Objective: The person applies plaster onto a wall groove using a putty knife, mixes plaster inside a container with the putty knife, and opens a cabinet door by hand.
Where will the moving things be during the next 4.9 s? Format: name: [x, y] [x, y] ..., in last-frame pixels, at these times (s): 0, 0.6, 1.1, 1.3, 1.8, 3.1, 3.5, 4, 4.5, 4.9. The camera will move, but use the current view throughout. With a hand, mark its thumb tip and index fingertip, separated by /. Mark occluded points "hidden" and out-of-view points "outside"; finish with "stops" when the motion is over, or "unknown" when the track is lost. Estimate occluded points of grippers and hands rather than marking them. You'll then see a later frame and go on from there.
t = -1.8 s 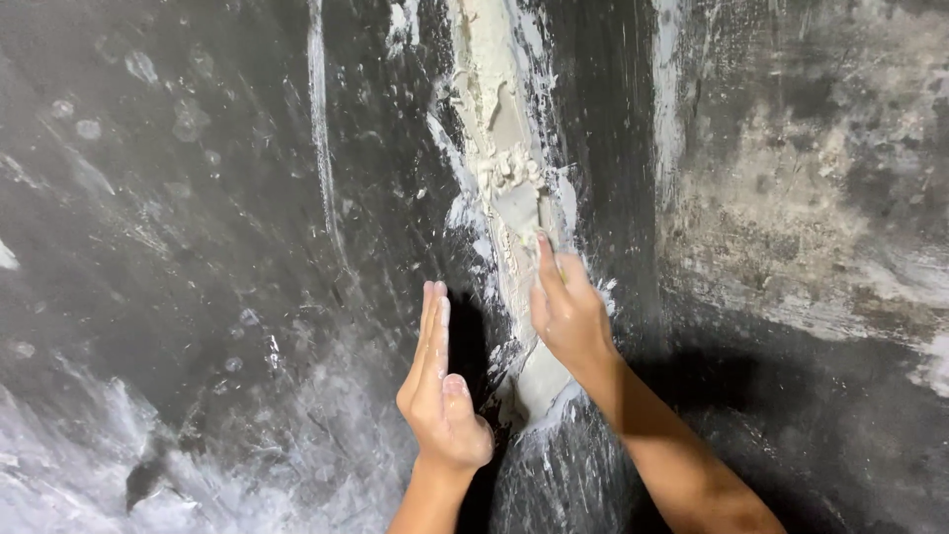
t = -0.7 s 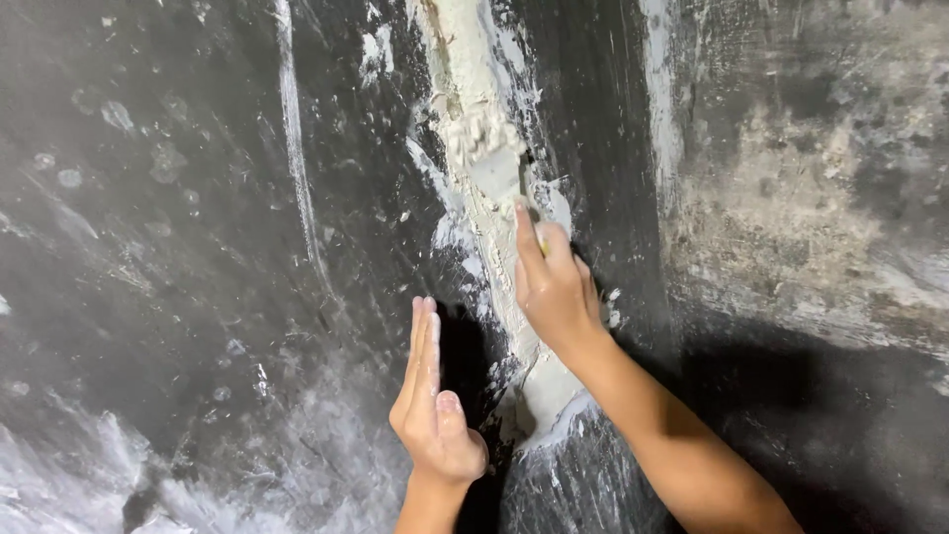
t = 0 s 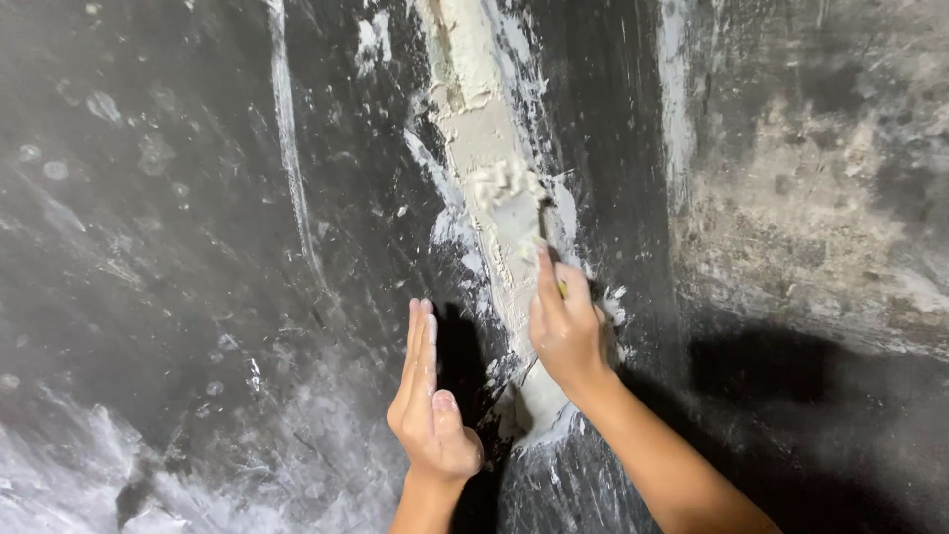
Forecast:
narrow putty knife with yellow-black handle: [532, 248] [561, 283] [534, 304] [547, 266] [570, 288] [565, 299] [566, 326] [556, 311] [529, 190] [545, 217]
left hand: [434, 387]/[427, 315] [438, 389]/[430, 315] [438, 387]/[430, 315] [450, 378]/[440, 308] [458, 355]/[440, 284] [456, 349]/[439, 289] [455, 353]/[438, 291] stops
right hand: [542, 289]/[543, 247] [566, 327]/[570, 289] [551, 340]/[543, 311] [556, 303]/[556, 275] [580, 331]/[582, 293] [580, 334]/[576, 302] [587, 362]/[577, 331] [567, 344]/[566, 312] [539, 245]/[534, 194] [552, 269]/[552, 218]

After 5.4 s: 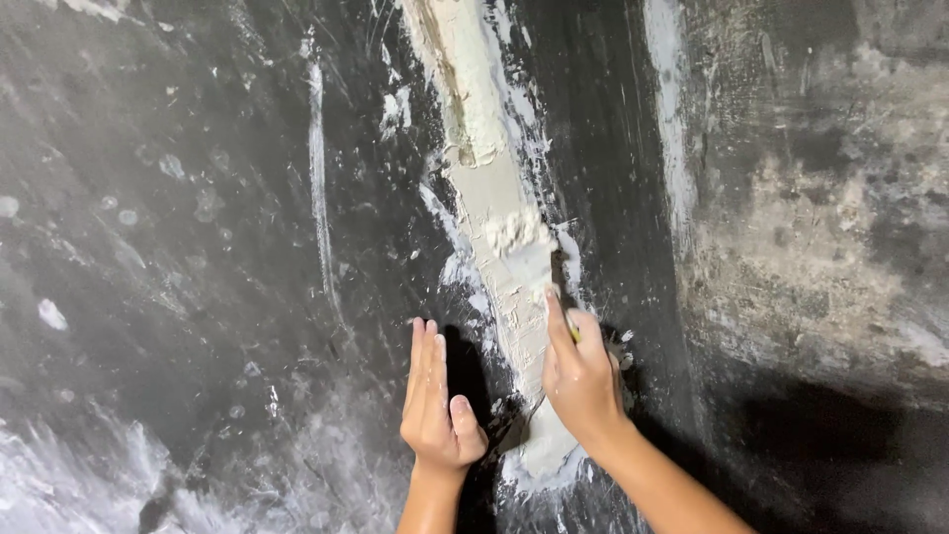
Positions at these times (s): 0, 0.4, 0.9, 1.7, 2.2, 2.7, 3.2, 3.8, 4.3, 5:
narrow putty knife with yellow-black handle: [544, 294] [539, 285] [528, 284] [559, 309] [559, 361] [568, 380] [573, 389] [570, 387] [523, 229] [524, 269]
left hand: [450, 389]/[436, 333] [449, 385]/[436, 331] [449, 388]/[435, 333] [455, 387]/[440, 332] [454, 387]/[440, 333] [461, 383]/[447, 331] [471, 404]/[453, 348] [455, 411]/[436, 354] [451, 414]/[433, 353] [442, 414]/[428, 353]
right hand: [555, 340]/[550, 293] [551, 334]/[542, 289] [537, 335]/[531, 289] [564, 360]/[564, 313] [567, 400]/[565, 357] [577, 421]/[573, 380] [576, 420]/[581, 387] [570, 413]/[575, 380] [517, 271]/[526, 228] [522, 311]/[530, 271]

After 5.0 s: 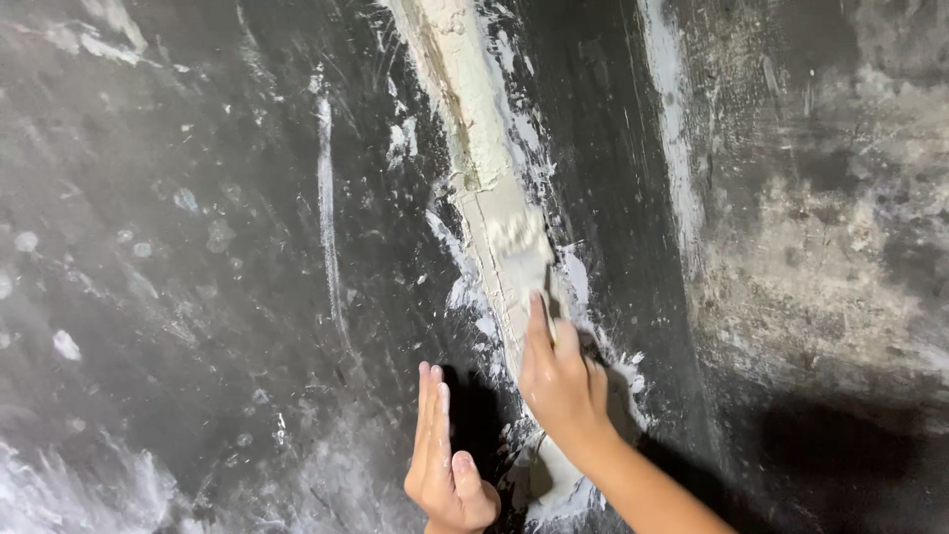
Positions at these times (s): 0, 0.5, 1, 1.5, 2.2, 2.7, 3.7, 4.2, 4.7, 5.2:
narrow putty knife with yellow-black handle: [532, 295] [529, 306] [535, 310] [536, 316] [564, 378] [585, 428] [560, 400] [568, 423] [571, 434] [614, 504]
left hand: [452, 444]/[437, 382] [458, 438]/[443, 369] [455, 445]/[440, 375] [450, 450]/[435, 380] [447, 467]/[432, 398] [440, 484]/[426, 416] [458, 493]/[444, 425] [486, 503]/[473, 440] outside/[475, 486] outside/[491, 526]
right hand: [532, 337]/[538, 297] [531, 351]/[536, 311] [537, 354]/[541, 312] [537, 361]/[541, 319] [571, 420]/[575, 383] [584, 465]/[590, 429] [560, 435]/[566, 397] [570, 462]/[574, 426] [573, 471]/[578, 436] outside/[627, 512]

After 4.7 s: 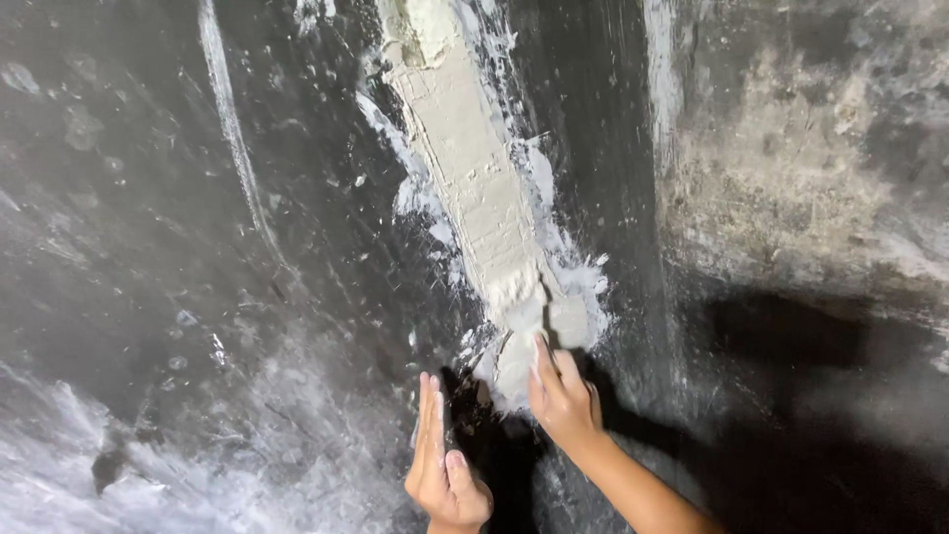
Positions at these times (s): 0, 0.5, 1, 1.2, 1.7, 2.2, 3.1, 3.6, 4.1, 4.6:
narrow putty knife with yellow-black handle: [534, 337] [573, 397] [587, 446] [585, 469] [564, 525] outside outside outside outside outside
left hand: [448, 446]/[434, 391] [466, 477]/[453, 425] [471, 518]/[461, 466] outside/[455, 481] outside/[427, 520] outside outside outside outside outside
right hand: [535, 370]/[540, 338] [573, 433]/[584, 404] [589, 481]/[599, 453] [587, 503]/[601, 478] outside outside outside outside outside outside

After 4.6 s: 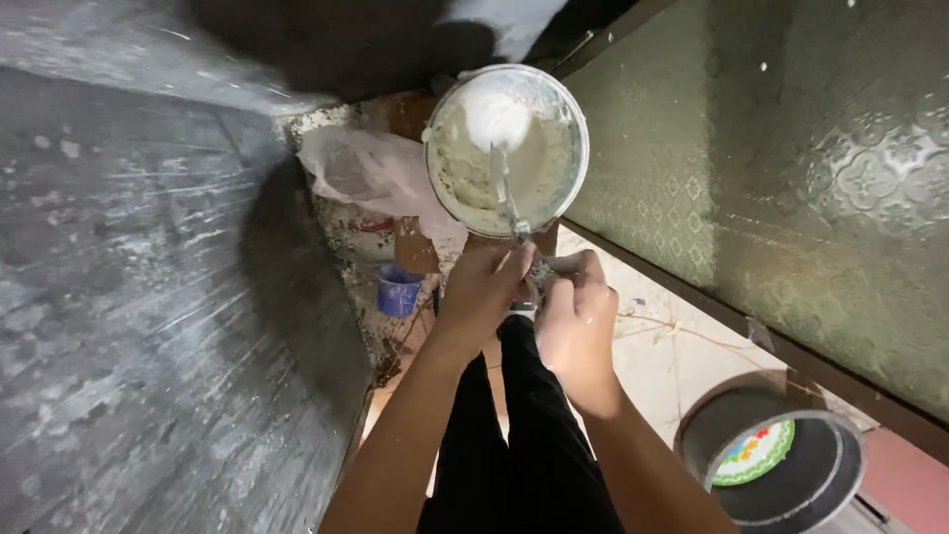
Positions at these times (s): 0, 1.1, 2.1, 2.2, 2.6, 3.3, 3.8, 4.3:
narrow putty knife with yellow-black handle: [516, 223] [481, 180] [486, 194] [488, 206] [472, 222] [487, 234] [484, 245] [483, 222]
wide putty knife with red-black handle: hidden hidden [515, 231] [517, 227] [558, 182] [524, 184] [526, 207] [594, 261]
left hand: [528, 250]/[530, 284] [466, 193]/[481, 230] [463, 205]/[491, 224] [467, 219]/[491, 233] [452, 237]/[473, 254] [468, 257]/[488, 269] [482, 278]/[490, 279] [492, 261]/[469, 239]
right hand: [560, 274]/[547, 275] [437, 283]/[451, 271] [520, 288]/[511, 309] [521, 274]/[514, 298] [571, 222]/[563, 232] [550, 215]/[531, 230] [559, 226]/[523, 226] [614, 292]/[585, 305]

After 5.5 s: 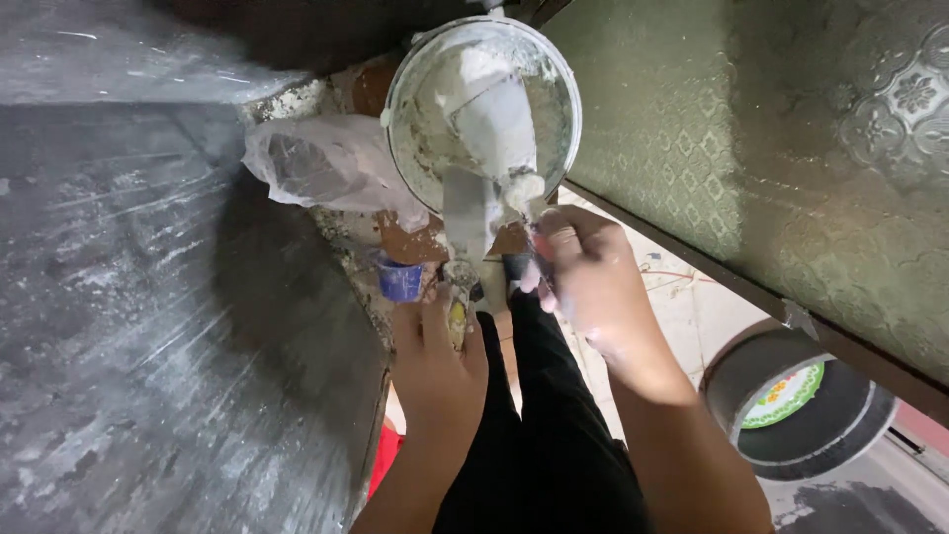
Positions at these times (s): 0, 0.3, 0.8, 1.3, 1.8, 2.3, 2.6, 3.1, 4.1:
narrow putty knife with yellow-black handle: [463, 267] [451, 259] [452, 256] [451, 282] [455, 280] [456, 266] [439, 271] [421, 314] [445, 274]
wide putty knife with red-black handle: [520, 184] [528, 242] [548, 304] [577, 225] [591, 263] [526, 310] [609, 303] [561, 302] [452, 266]
left hand: [472, 320]/[448, 286] [460, 310]/[437, 279] [462, 305]/[433, 272] [458, 330]/[428, 300] [439, 309]/[458, 334] [433, 299]/[460, 332] [422, 299]/[446, 336] [413, 341]/[442, 356] [467, 287]/[475, 278]
right hand: [550, 225]/[545, 246] [580, 283]/[541, 286] [575, 374]/[586, 342] [597, 279]/[607, 245] [609, 329]/[616, 288] [573, 347]/[537, 368] [606, 346]/[588, 328] [567, 342]/[564, 336] [468, 282]/[470, 255]

